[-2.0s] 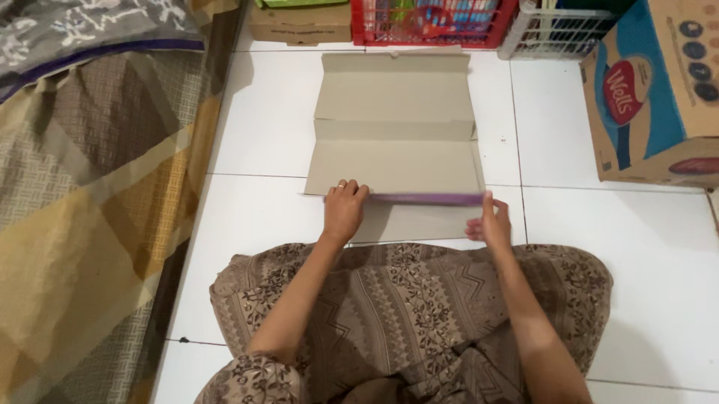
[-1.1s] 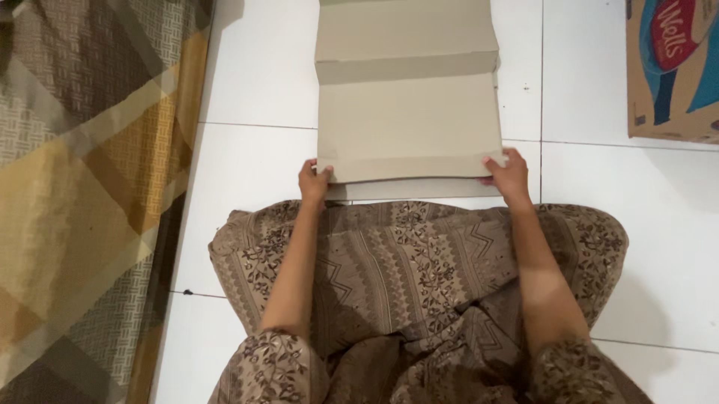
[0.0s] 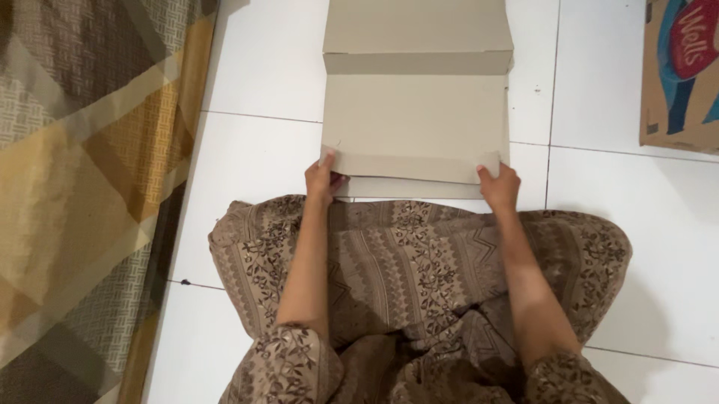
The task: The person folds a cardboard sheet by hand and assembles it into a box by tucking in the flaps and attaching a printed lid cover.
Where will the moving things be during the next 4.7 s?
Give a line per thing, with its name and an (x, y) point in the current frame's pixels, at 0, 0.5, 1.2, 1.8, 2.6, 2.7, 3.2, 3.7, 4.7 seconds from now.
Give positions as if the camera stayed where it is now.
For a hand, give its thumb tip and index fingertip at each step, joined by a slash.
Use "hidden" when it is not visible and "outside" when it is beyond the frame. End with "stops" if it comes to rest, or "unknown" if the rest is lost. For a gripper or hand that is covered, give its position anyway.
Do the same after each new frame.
cardboard box blank with purple and yellow print: (416, 76) (414, 79) (419, 81) (420, 72) (429, 70) (427, 73) (434, 73) (427, 84) (431, 88)
left hand: (333, 153)/(333, 159) (340, 165)/(332, 162) (364, 182)/(359, 162) (352, 165)/(354, 159) (346, 128)/(326, 119) (346, 128)/(329, 124) (359, 119)/(347, 109) (352, 121)/(338, 120) (358, 120)/(352, 115)
right hand: (478, 168)/(484, 170) (480, 166)/(482, 169) (441, 183)/(477, 160) (436, 175)/(469, 159) (495, 134)/(519, 129) (492, 132)/(519, 128) (505, 121)/(527, 122) (493, 133)/(497, 127) (481, 120)/(491, 108)

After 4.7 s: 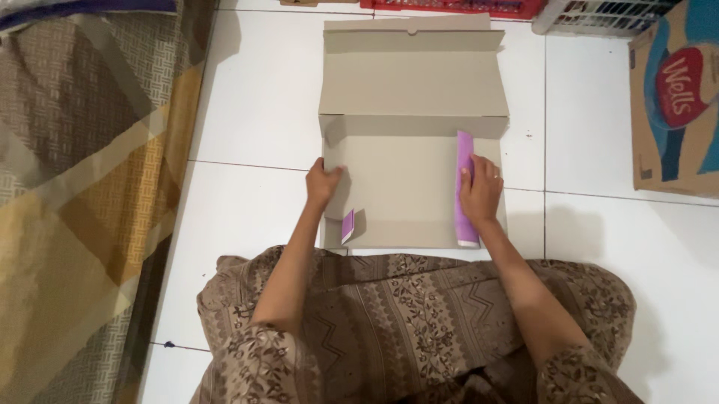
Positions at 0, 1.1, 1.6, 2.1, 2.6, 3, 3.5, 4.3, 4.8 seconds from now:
cardboard box blank with purple and yellow print: (411, 137) (407, 131) (412, 136) (413, 138) (411, 136) (412, 130) (410, 132) (389, 113) (392, 127)
left hand: (340, 170)/(333, 164) (371, 166)/(354, 140) (346, 124)/(309, 122) (347, 135)/(342, 130) (363, 146)/(353, 124) (368, 143)/(360, 124) (378, 146)/(360, 125) (334, 172)/(332, 177) (387, 214)/(379, 182)
right hand: (463, 169)/(471, 156) (429, 170)/(458, 142) (480, 132)/(504, 125) (481, 133)/(488, 137) (473, 141)/(473, 124) (463, 139)/(465, 124) (444, 141)/(466, 115) (398, 234)/(417, 197) (512, 173)/(499, 170)

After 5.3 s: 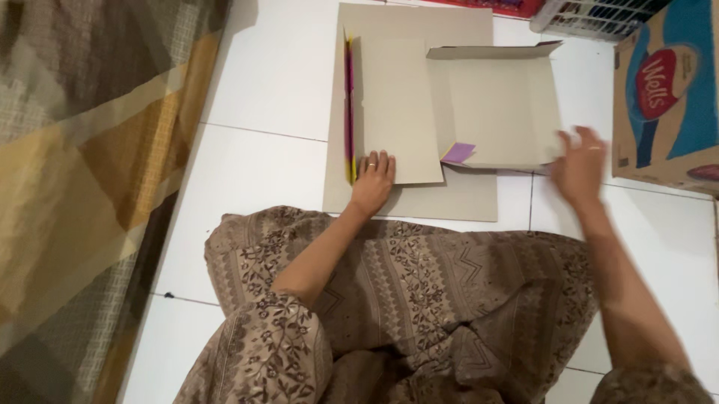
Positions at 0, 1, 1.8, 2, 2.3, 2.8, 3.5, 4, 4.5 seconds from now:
cardboard box blank with purple and yellow print: (445, 110) (460, 114) (457, 108) (453, 108) (456, 110) (454, 118) (469, 147) (467, 151) (466, 154)
left hand: (386, 177)/(389, 156) (368, 197)/(368, 193) (372, 181)/(365, 144) (378, 185)/(378, 153) (396, 183)/(396, 158) (368, 134)/(354, 109) (350, 136)/(349, 120) (352, 138)/(352, 136) (346, 136)/(346, 124)
right hand: (548, 159)/(548, 136) (431, 188)/(425, 179) (393, 152)/(396, 133) (388, 150)/(398, 128) (433, 135)/(443, 119) (407, 152)/(421, 127) (394, 112)/(375, 83) (394, 120)/(383, 115) (397, 116)/(379, 102)

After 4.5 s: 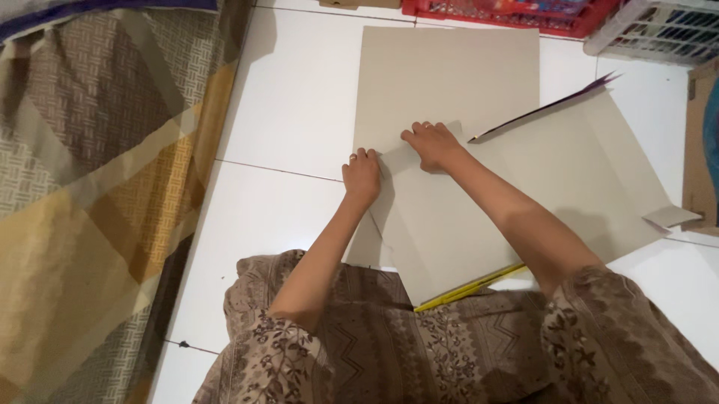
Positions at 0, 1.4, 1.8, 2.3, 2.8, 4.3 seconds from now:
cardboard box blank with purple and yellow print: (508, 202) (521, 219) (512, 212) (498, 212) (523, 218) (442, 160)
left hand: (370, 173)/(370, 161) (405, 217)/(396, 186) (408, 210)/(395, 179) (416, 197)/(399, 177) (388, 222)/(367, 215) (383, 140)/(348, 131)
right hand: (429, 156)/(409, 139) (415, 207)/(412, 179) (433, 188)/(439, 163) (438, 174)/(445, 159) (610, 176)/(624, 167) (511, 205)/(502, 207)

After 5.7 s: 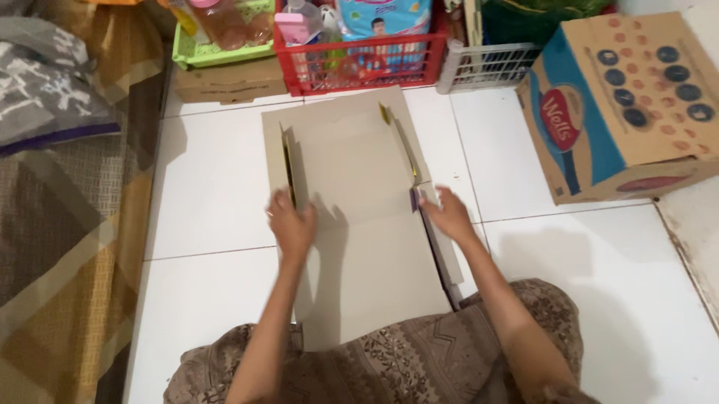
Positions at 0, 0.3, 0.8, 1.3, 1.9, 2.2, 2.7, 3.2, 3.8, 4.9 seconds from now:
cardboard box blank with purple and yellow print: (357, 222) (351, 210) (343, 207) (340, 208) (343, 211) (348, 209) (341, 211) (341, 209) (333, 207) (349, 209)
left hand: (314, 206)/(291, 193) (399, 310)/(381, 267) (417, 293)/(399, 277) (399, 275)/(397, 278) (420, 273)/(411, 267) (406, 261)/(405, 260) (391, 238)/(389, 245) (397, 250)/(396, 253) (395, 264)/(399, 258) (314, 284)/(313, 282)
right hand: (418, 203)/(436, 194) (423, 249)/(434, 234) (422, 266)/(426, 261) (431, 275)/(429, 267) (414, 248)/(421, 257) (419, 238)/(423, 244) (409, 246)/(408, 252) (404, 254)/(403, 260) (411, 279)/(412, 280) (337, 291)/(340, 291)

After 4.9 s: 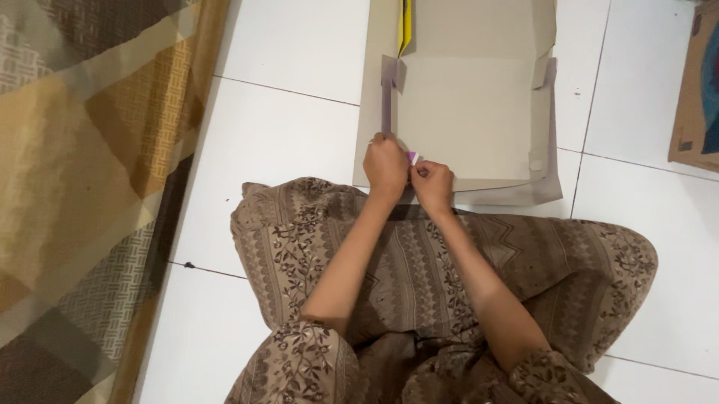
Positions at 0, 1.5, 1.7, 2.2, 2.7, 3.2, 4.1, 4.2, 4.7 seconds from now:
cardboard box blank with purple and yellow print: (466, 76) (478, 73) (479, 75) (492, 65) (489, 73) (497, 79) stops
left hand: (394, 148)/(393, 146) (417, 151)/(402, 136) (419, 150)/(403, 137) (411, 148)/(410, 138) (426, 140)/(417, 136) (423, 92)/(422, 82) (417, 90)/(404, 85) (417, 91)/(408, 89) (421, 88)/(421, 90)
right hand: (413, 165)/(414, 167) (424, 151)/(424, 150) (422, 153)/(422, 152) (423, 152)/(426, 148) (422, 164)/(423, 168) (427, 59)/(430, 60) (427, 95)/(425, 92) (423, 99)/(423, 95) (421, 108)/(423, 99)

